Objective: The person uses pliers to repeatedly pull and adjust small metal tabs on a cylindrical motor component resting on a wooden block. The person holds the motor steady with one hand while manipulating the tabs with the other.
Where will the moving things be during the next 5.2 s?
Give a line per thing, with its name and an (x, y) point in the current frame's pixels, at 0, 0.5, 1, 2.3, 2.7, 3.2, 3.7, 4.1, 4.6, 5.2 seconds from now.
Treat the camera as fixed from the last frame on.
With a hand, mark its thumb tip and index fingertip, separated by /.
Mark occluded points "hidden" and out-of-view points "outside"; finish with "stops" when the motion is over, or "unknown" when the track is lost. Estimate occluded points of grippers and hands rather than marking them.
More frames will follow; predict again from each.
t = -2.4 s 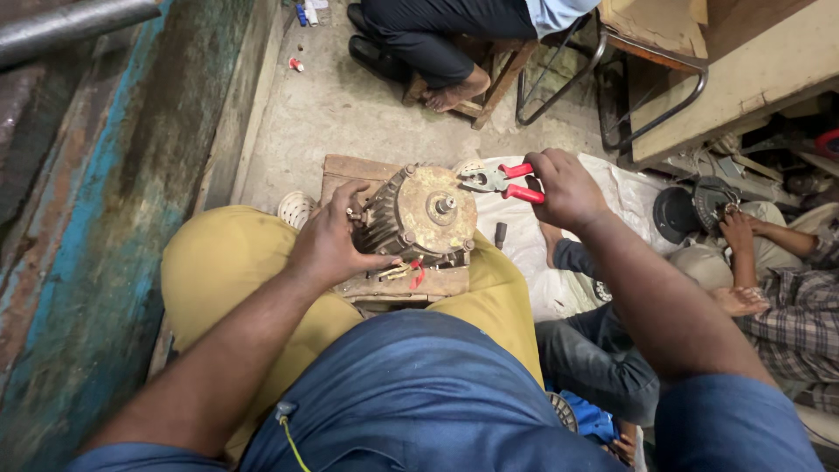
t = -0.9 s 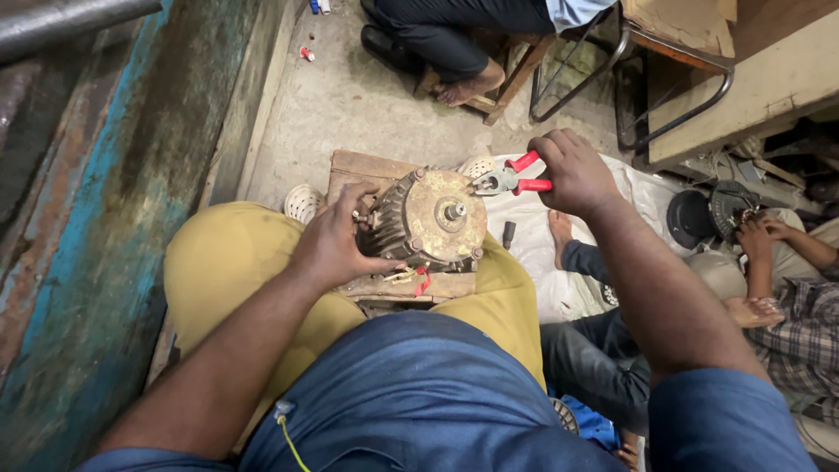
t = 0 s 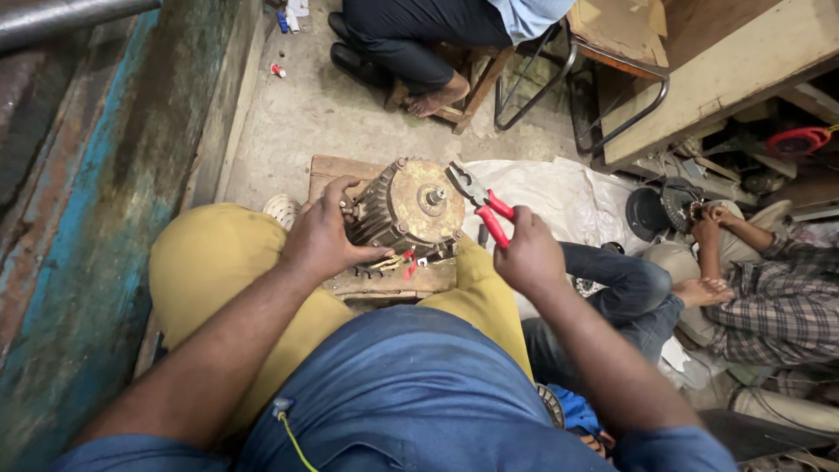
red-handled pliers: (481, 203) (489, 184) (485, 180) (494, 209) (491, 239) (491, 214) (467, 214) (464, 179) (455, 171) (437, 165)
finned cylindrical electric motor: (406, 211) (408, 211) (405, 219) (410, 216) (405, 210) (398, 204) (400, 200) (390, 192) (387, 197) (372, 206)
left hand: (387, 255)/(351, 176) (385, 259)/(356, 181) (381, 267)/(352, 185) (388, 259)/(359, 182) (385, 252)/(355, 176) (379, 243)/(345, 167) (378, 238)/(344, 165) (380, 238)/(321, 183) (363, 259)/(322, 204) (382, 257)/(310, 160)
right hand: (504, 242)/(516, 214) (513, 200)/(508, 156) (504, 185)/(500, 154) (497, 237)/(525, 217) (495, 268)/(500, 258) (463, 251)/(464, 226) (436, 243)/(451, 224) (433, 212)/(442, 197) (436, 207)/(439, 184) (426, 203)/(424, 179)

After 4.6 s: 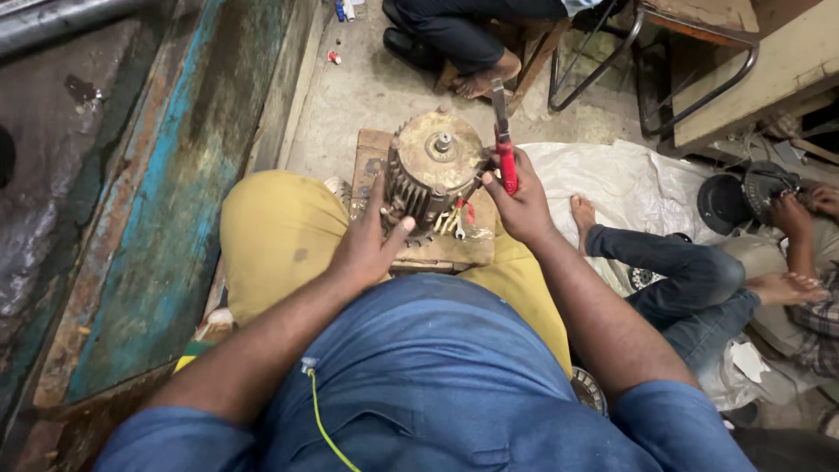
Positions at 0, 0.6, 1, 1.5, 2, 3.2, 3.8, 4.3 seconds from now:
red-handled pliers: (503, 139) (485, 133) (505, 133) (515, 149) (518, 113) (520, 209) (524, 194) (525, 217)
finned cylindrical electric motor: (434, 165) (419, 173) (430, 174) (430, 185) (457, 190) (437, 183) (441, 184) (445, 186)
left hand: (409, 225)/(373, 172) (427, 221)/(363, 127) (391, 150)/(403, 91) (388, 109)/(449, 126) (445, 170)/(439, 141) (418, 156)/(391, 101) (423, 161)/(402, 106) (425, 163)/(405, 111)
right hand: (482, 176)/(486, 153) (472, 171)/(472, 147) (486, 176)/(485, 153) (489, 181)/(487, 156) (497, 154)/(481, 141) (537, 241)/(532, 215) (556, 207)/(546, 184) (545, 243)/(557, 223)

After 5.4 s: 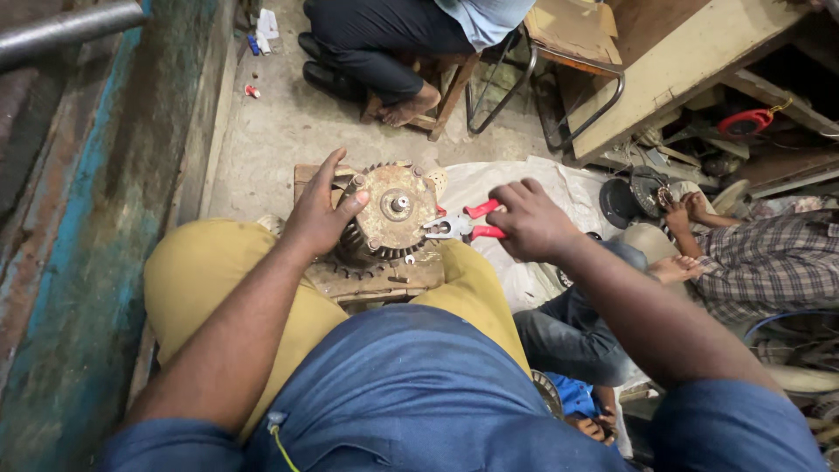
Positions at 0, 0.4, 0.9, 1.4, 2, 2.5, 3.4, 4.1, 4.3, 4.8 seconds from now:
red-handled pliers: (468, 224) (457, 266) (471, 221) (461, 215) (461, 205) (458, 184) (461, 188) (499, 200) (487, 223) (491, 251)
finned cylindrical electric motor: (387, 214) (381, 220) (392, 212) (389, 215) (391, 215) (386, 203) (387, 208) (391, 203) (389, 201) (397, 195)
left hand: (367, 196)/(338, 147) (361, 194)/(347, 156) (369, 193)/(337, 168) (358, 184)/(345, 149) (351, 187)/(330, 163) (351, 165)/(320, 139) (356, 168)/(342, 146) (397, 237)/(329, 137) (386, 216)/(328, 135) (365, 207)/(355, 149)
right hand: (499, 234)/(498, 225) (480, 308)/(484, 292) (452, 260)/(449, 227) (431, 249)/(438, 213) (430, 236)/(436, 204) (429, 218)/(434, 192) (431, 221)/(438, 192) (494, 238)/(494, 218) (493, 256)/(493, 229) (488, 283)/(485, 265)

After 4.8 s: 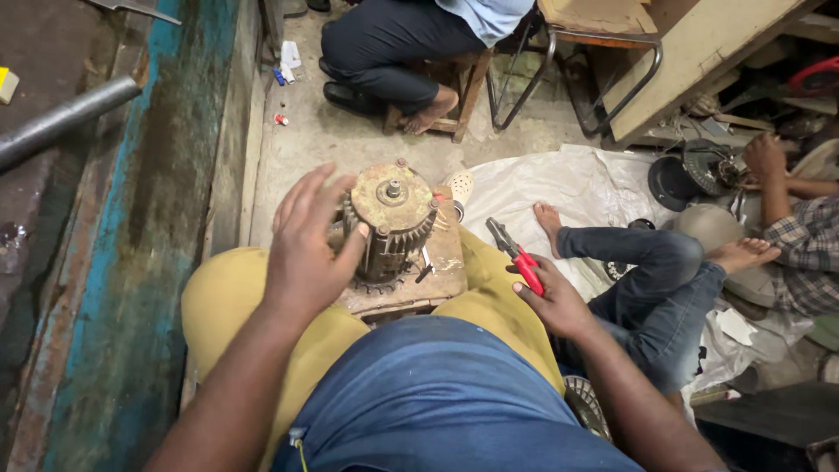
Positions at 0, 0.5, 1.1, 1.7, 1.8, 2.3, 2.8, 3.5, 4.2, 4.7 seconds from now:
red-handled pliers: (516, 254) (510, 238) (542, 260) (535, 258) (536, 258) (533, 261) (538, 258) (519, 248) (478, 206) (476, 205)
left hand: (367, 228)/(350, 174) (736, 387)/outside (563, 400)/(655, 321) (578, 442)/(692, 388) (527, 437)/(624, 378) (645, 417)/(820, 361) (427, 413)/(516, 325) (398, 265)/(323, 174) (403, 271)/(340, 175) (397, 276)/(348, 174)
right hand: (515, 288)/(511, 269) (533, 281)/(533, 262) (537, 289)/(541, 267) (529, 288)/(532, 267) (531, 291)/(534, 270) (526, 294)/(532, 272) (530, 291)/(533, 270) (519, 279)/(519, 253) (508, 227)/(486, 207) (513, 216)/(494, 202)

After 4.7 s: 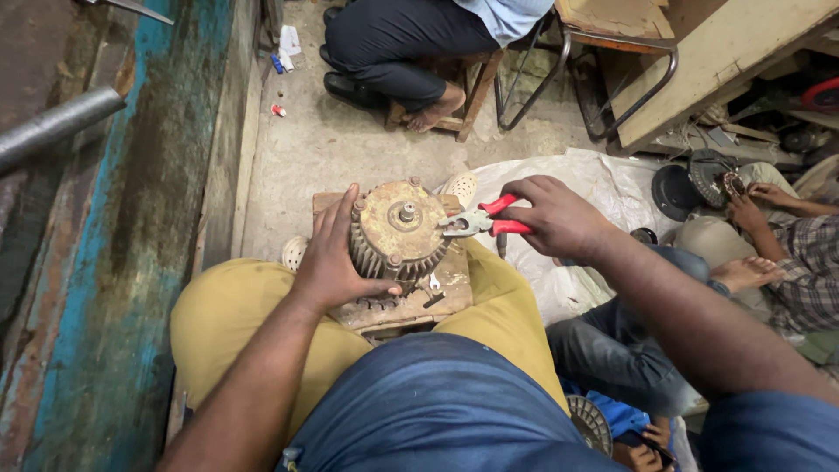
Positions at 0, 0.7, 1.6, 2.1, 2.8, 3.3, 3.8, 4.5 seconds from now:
red-handled pliers: (482, 220) (485, 232) (484, 212) (484, 217) (486, 240) (487, 216) (480, 205) (484, 215)
right hand: (520, 233)/(502, 218) (523, 258)/(519, 243) (524, 215)/(510, 203) (508, 221)/(497, 186) (529, 265)/(529, 230) (529, 223)/(508, 185) (514, 196)/(484, 168) (513, 220)/(503, 192)

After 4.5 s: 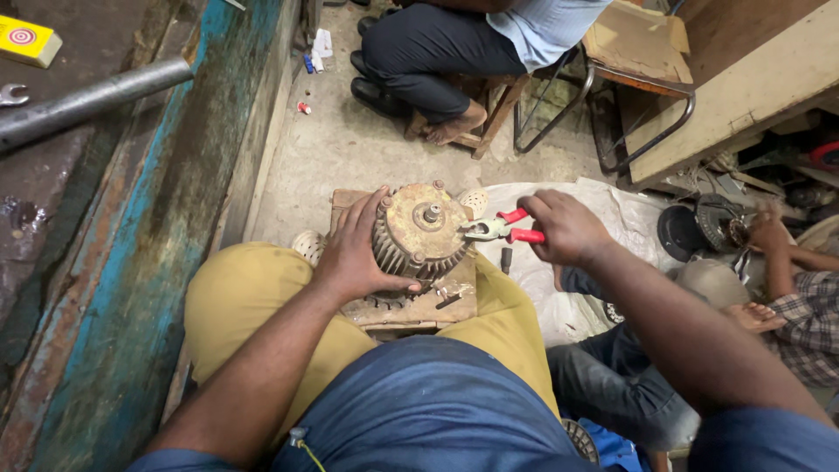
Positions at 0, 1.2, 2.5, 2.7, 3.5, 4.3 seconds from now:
red-handled pliers: (502, 228) (494, 219) (502, 250) (504, 243) (495, 228) (502, 241)
right hand: (530, 236)/(523, 207) (524, 215)/(498, 184) (532, 282)/(541, 245) (533, 271)/(537, 234) (517, 221)/(507, 196) (529, 257)/(537, 234)

